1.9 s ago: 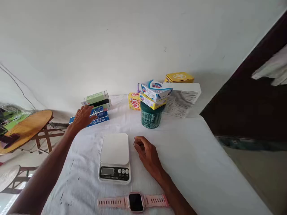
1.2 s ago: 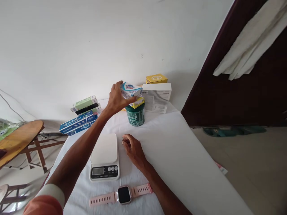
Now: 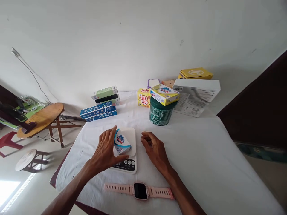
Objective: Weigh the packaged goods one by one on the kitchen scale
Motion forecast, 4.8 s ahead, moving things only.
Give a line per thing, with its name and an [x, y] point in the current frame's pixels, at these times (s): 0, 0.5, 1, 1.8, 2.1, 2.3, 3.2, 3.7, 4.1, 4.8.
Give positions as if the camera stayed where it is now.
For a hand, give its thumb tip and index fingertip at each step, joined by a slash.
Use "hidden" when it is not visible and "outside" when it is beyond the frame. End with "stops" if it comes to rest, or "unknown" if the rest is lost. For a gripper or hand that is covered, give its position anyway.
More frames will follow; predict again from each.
white and blue soap box: [122, 143] [101, 108] [105, 100] stops
white and yellow soap box: [164, 95] [164, 95] [164, 95] [167, 93] [159, 95] [133, 118] [122, 143] [90, 117] [89, 106] [91, 105]
left hand: [126, 154]/[119, 126] [107, 111]/[97, 102] [112, 101]/[98, 98] [177, 103]/[159, 79] [167, 104]/[155, 84] [141, 125]/[132, 106] [109, 145]/[127, 133] [88, 122]/[91, 112] [91, 110]/[92, 103] [123, 102]/[122, 88]

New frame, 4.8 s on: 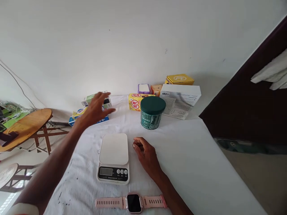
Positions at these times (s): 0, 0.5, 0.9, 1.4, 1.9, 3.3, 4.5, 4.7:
green lidded tub: [152, 112] [154, 113] [122, 119] [106, 137] [105, 137] [74, 129] stops
yellow snack box with red lettering: [136, 102] [136, 102] [136, 102] [136, 102] [136, 102] [136, 102] [111, 124] [107, 141]
left hand: [113, 109]/[111, 95] [162, 114]/[153, 95] [125, 122]/[116, 97] [110, 144]/[102, 116] [111, 144]/[98, 116] [125, 111]/[116, 93] [105, 129]/[97, 124] [101, 145]/[94, 141]

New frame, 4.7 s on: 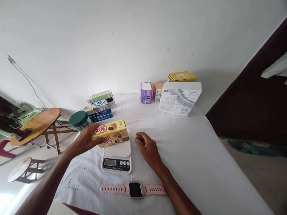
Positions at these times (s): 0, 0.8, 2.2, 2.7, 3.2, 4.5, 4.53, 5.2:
yellow snack box with red lettering: [111, 133] [113, 133] [109, 113] [104, 114] stops
white kitchen scale: [117, 152] [117, 152] [117, 152] [117, 152] [133, 156] [138, 155] stops
purple tissue pack: [146, 93] [146, 93] [146, 93] [146, 93] [146, 93] [146, 89] [146, 89] [136, 115]
left hand: [106, 137]/[100, 133] [109, 135]/[108, 126] [113, 116]/[113, 109] [106, 136]/[101, 129] [120, 142]/[116, 135] [146, 89]/[139, 86] [146, 90]/[139, 86] [129, 118]/[123, 108]
right hand: [138, 139]/[135, 136] [137, 138]/[135, 135] [138, 138]/[135, 135] [137, 137]/[135, 135] [147, 130]/[147, 130] [155, 128]/[151, 129] stops

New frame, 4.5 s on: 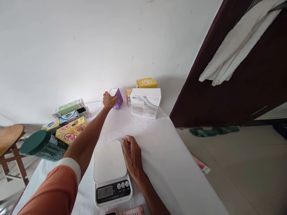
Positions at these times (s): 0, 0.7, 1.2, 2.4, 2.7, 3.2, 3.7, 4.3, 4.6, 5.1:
purple tissue pack: [116, 98] [99, 131] [96, 153] [51, 156] stops
large white box: [146, 103] [146, 103] [146, 103] [146, 103] [146, 103] [146, 103] [129, 109] [98, 155] [91, 160] [65, 157]
left hand: [117, 98]/[111, 94] [95, 134]/[90, 123] [101, 166]/[84, 133] [59, 163]/[28, 156] [97, 135]/[85, 119] [141, 105]/[143, 91] [122, 116]/[114, 100] [93, 166]/[89, 140] [91, 177]/[87, 129] [65, 159]/[60, 133]

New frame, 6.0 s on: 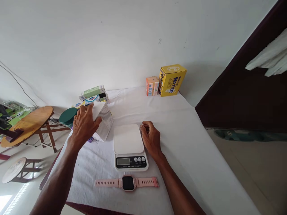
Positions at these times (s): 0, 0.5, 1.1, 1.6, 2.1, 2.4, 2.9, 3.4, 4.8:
large white box: [101, 120] [92, 117] stops
yellow WATER box: [172, 80] [172, 80] [172, 80] [173, 83] [142, 100] [122, 129] [122, 128] hidden [78, 174]
left hand: [100, 116]/[96, 105] [127, 105]/[117, 85] [184, 81]/[179, 55] [184, 85]/[175, 68] [145, 110]/[141, 79] [121, 139]/[120, 112] [120, 146]/[111, 102] unknown
right hand: [142, 125]/[141, 124] [143, 125]/[142, 123] [146, 125]/[142, 124] [146, 125]/[142, 123] [148, 124]/[147, 121] [146, 124]/[145, 122] [143, 125]/[143, 123] [141, 127]/[142, 124] [137, 131]/[140, 127]

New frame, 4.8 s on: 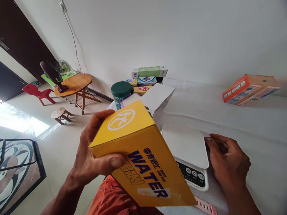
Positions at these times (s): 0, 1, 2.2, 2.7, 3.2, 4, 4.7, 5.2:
yellow WATER box: [141, 155] [148, 136] [143, 138] [119, 124] [122, 116] [126, 119] stops
small orange box: [250, 90] [250, 90] [250, 90] [250, 90] [250, 90] [250, 90] [253, 83] [221, 99]
left hand: [125, 156]/[115, 114] [132, 132]/[124, 112] [122, 137]/[114, 118] [120, 134]/[105, 112] [123, 127]/[107, 102] outside outside/[278, 70] [258, 101]/[247, 75]
right hand: [208, 139]/[209, 136] [204, 138]/[208, 134] [205, 139]/[208, 134] [206, 138]/[209, 134] [206, 138]/[208, 134] [223, 138]/[216, 133] [233, 141]/[225, 136] [227, 140]/[220, 134]

